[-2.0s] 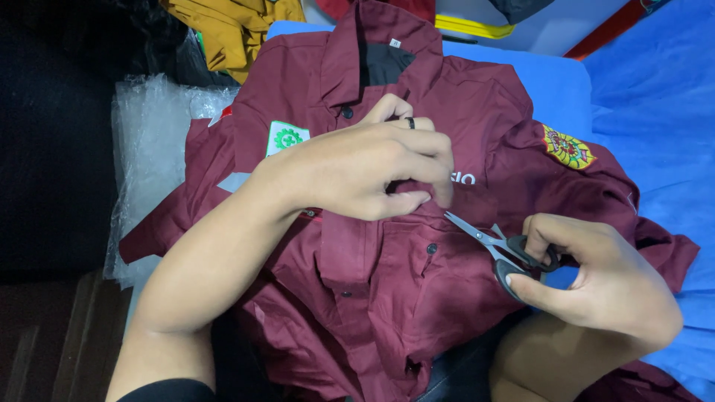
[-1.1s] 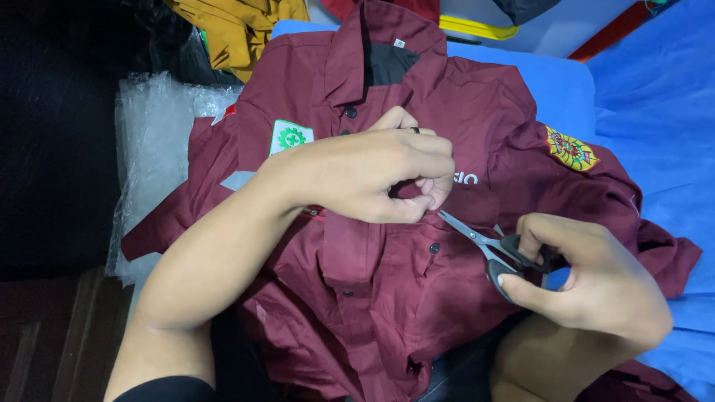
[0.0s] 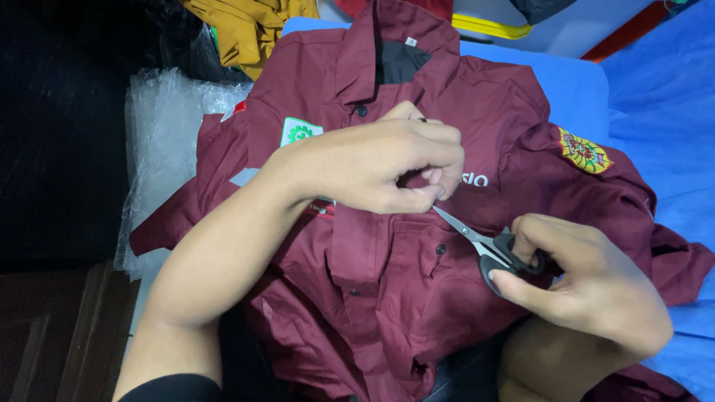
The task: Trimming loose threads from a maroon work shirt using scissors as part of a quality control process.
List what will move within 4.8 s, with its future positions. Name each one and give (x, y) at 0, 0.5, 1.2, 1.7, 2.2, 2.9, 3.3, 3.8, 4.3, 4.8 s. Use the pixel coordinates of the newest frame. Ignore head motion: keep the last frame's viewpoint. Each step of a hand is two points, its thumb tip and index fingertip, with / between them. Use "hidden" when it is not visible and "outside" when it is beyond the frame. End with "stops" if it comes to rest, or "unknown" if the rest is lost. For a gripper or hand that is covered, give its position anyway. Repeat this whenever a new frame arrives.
small black-handled scissors: (479, 241) (496, 241) (490, 241) (481, 242) (485, 241) (488, 241) (485, 240) (482, 243) (478, 243) (473, 250)
left hand: (428, 191)/(437, 202) (415, 201)/(423, 212) (417, 206)/(416, 210) (408, 215)/(407, 213) (406, 208)/(411, 204) (430, 138)/(438, 159) (415, 207)/(429, 212) (415, 204)/(417, 209) (417, 205)/(415, 210) (418, 210)/(425, 211)
right hand: (493, 277)/(536, 274) (512, 278)/(556, 271) (506, 280)/(553, 272) (498, 279)/(544, 272) (501, 279)/(548, 270) (505, 278)/(550, 271) (505, 279)/(550, 272) (502, 281)/(548, 272) (496, 281)/(541, 274) (486, 287)/(540, 290)

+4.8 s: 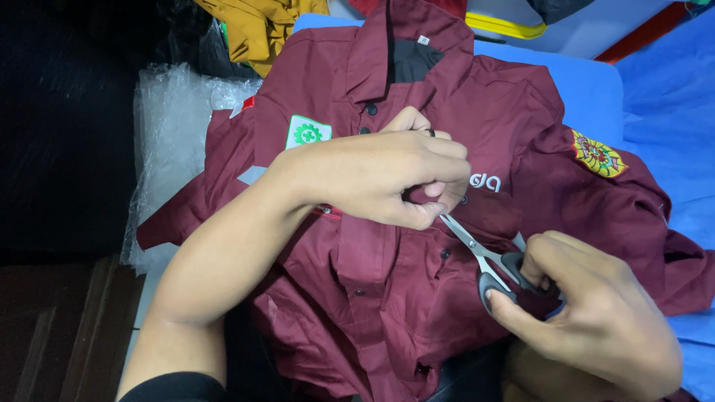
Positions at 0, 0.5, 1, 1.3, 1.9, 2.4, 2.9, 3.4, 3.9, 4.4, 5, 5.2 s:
left hand: (426, 211)/(433, 212) (426, 208)/(428, 212) (430, 207)/(436, 215) (428, 189)/(437, 192) (403, 155)/(387, 165) (416, 207)/(419, 203) (427, 200)/(419, 204) (401, 180)/(413, 198) (412, 188)/(425, 197) (425, 203)/(418, 209) (420, 211)/(419, 209) (419, 201)/(409, 208)
right hand: (493, 291)/(548, 295) (494, 291)/(548, 296) (486, 287)/(540, 291) (494, 287)/(544, 291) (489, 282)/(540, 288) (492, 282)/(541, 283) (493, 282)/(544, 283) (491, 282)/(541, 283) stops

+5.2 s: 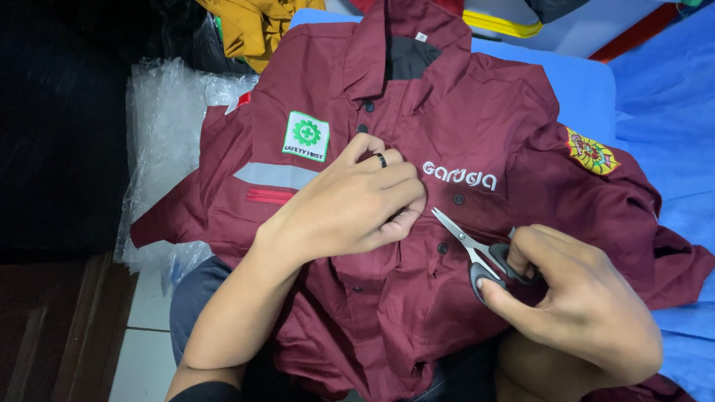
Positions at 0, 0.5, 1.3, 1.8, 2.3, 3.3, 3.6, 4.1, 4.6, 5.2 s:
small black-handled scissors: (470, 245) (471, 253) (485, 226) (483, 228) (475, 225) (476, 214) (464, 186) (466, 192) (469, 169) (387, 123)
maroon work shirt: (412, 213) (412, 216) (409, 214) (410, 214) (410, 212) (411, 214) (410, 213) (410, 213) (409, 211) (383, 188)
left hand: (415, 202)/(405, 209) (415, 208)/(409, 218) (417, 201)/(405, 205) (417, 202)/(403, 205) (418, 203)/(407, 206) (392, 179)/(394, 180) (364, 174)/(355, 175) (250, 103)/(258, 69) (404, 215)/(416, 189) (351, 159)/(331, 155)
right hand: (486, 281)/(531, 282) (487, 290)/(534, 291) (520, 258)/(561, 245) (517, 261)/(560, 241) (506, 260)/(550, 237) (507, 244)/(558, 226) (495, 206)/(543, 188) (497, 208)/(528, 187) (492, 185)/(526, 171) (411, 142)/(400, 129)

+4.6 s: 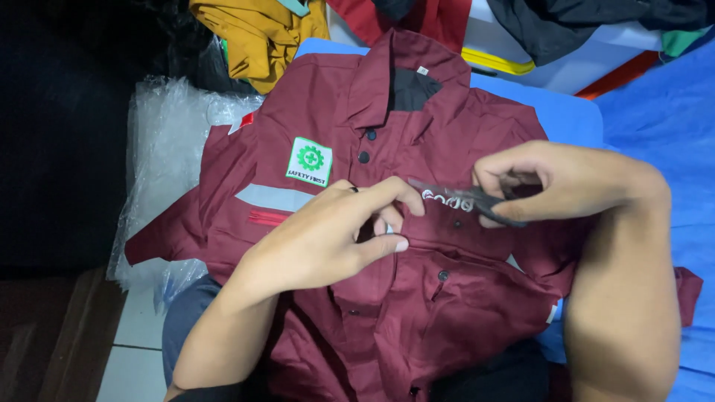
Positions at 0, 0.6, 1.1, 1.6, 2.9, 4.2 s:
small black-handled scissors: (467, 198) (390, 154) (424, 151) (408, 151) (448, 191) (448, 184)
maroon work shirt: (409, 238) (384, 214) (392, 214) (390, 215) (385, 215) (383, 214)
left hand: (405, 244)/(417, 219) (354, 187)/(336, 184) (376, 202)/(385, 178) (371, 206)/(380, 195) (376, 185)/(376, 194) (344, 161)/(345, 167)
right hand: (489, 215)/(521, 203) (413, 172)/(402, 160) (422, 184)/(429, 157) (405, 184)/(402, 163) (484, 206)/(503, 189) (477, 197)/(490, 193)

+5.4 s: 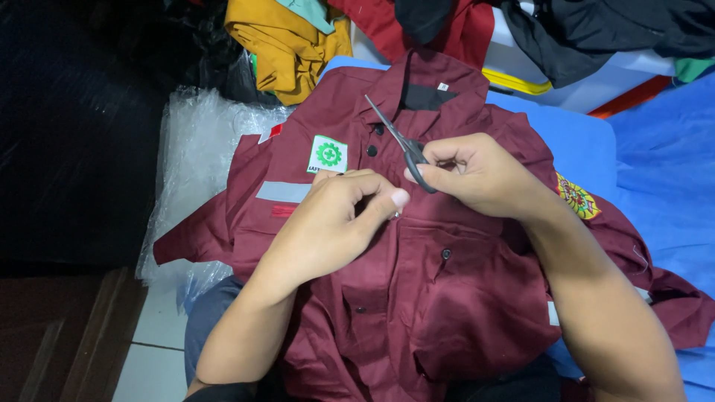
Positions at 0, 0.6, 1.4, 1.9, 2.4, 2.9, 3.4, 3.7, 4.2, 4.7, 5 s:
small black-handled scissors: (404, 146) (407, 144) (416, 117) (502, 233) (510, 234) (511, 234) (521, 248) (505, 245) (506, 251) (506, 252) (512, 252)
maroon work shirt: (414, 227) (413, 226) (413, 235) (422, 247) (424, 243) (426, 244) (432, 251) (432, 254) (429, 252) (427, 249) (425, 246)
left hand: (404, 195)/(389, 224) (391, 194)/(385, 213) (389, 258)/(427, 191) (446, 264)/(445, 236) (468, 248)/(461, 250) (483, 254)/(465, 242) (449, 269)/(463, 278) (469, 287)/(447, 288) (457, 271)/(448, 265) (464, 259)/(447, 262) (444, 216)/(447, 219)
right hand: (413, 169)/(443, 189) (412, 169)/(452, 182) (424, 147)/(458, 167) (502, 266)/(500, 271) (503, 261)/(499, 268) (503, 262)/(499, 267) (514, 270)/(490, 269) (497, 275)/(495, 274) (502, 281)/(495, 277) (500, 281)/(496, 275) (507, 281)/(501, 277)

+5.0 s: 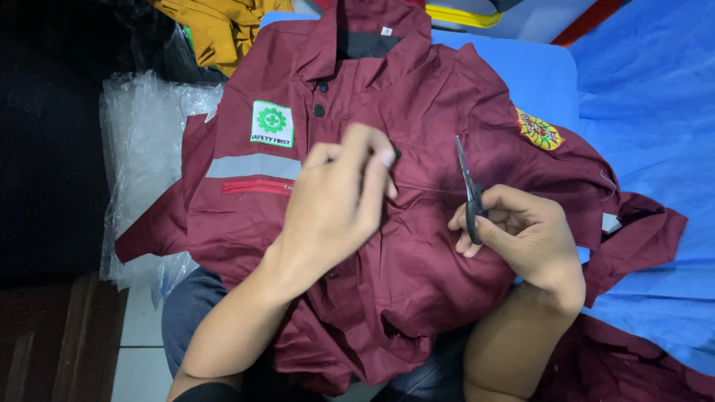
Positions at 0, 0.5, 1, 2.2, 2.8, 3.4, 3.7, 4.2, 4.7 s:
small black-handled scissors: (470, 191) (481, 186) (487, 184) (483, 236) (478, 238) (481, 241) (471, 245) (466, 237) (462, 230)
left hand: (384, 157)/(388, 161) (380, 173)/(411, 159) (441, 191)/(429, 197) (431, 193)/(428, 201) (423, 188)/(421, 198) (427, 215)/(432, 193) (419, 197)/(416, 204) (415, 195)/(411, 210) (415, 194)/(411, 210)
right hand: (467, 222)/(464, 220) (467, 212)/(461, 221) (478, 205)/(473, 223) (495, 274)/(532, 273) (489, 276)/(531, 280) (496, 279)/(535, 283) (485, 283)/(526, 286) (479, 274)/(518, 279) (476, 268)/(510, 275)

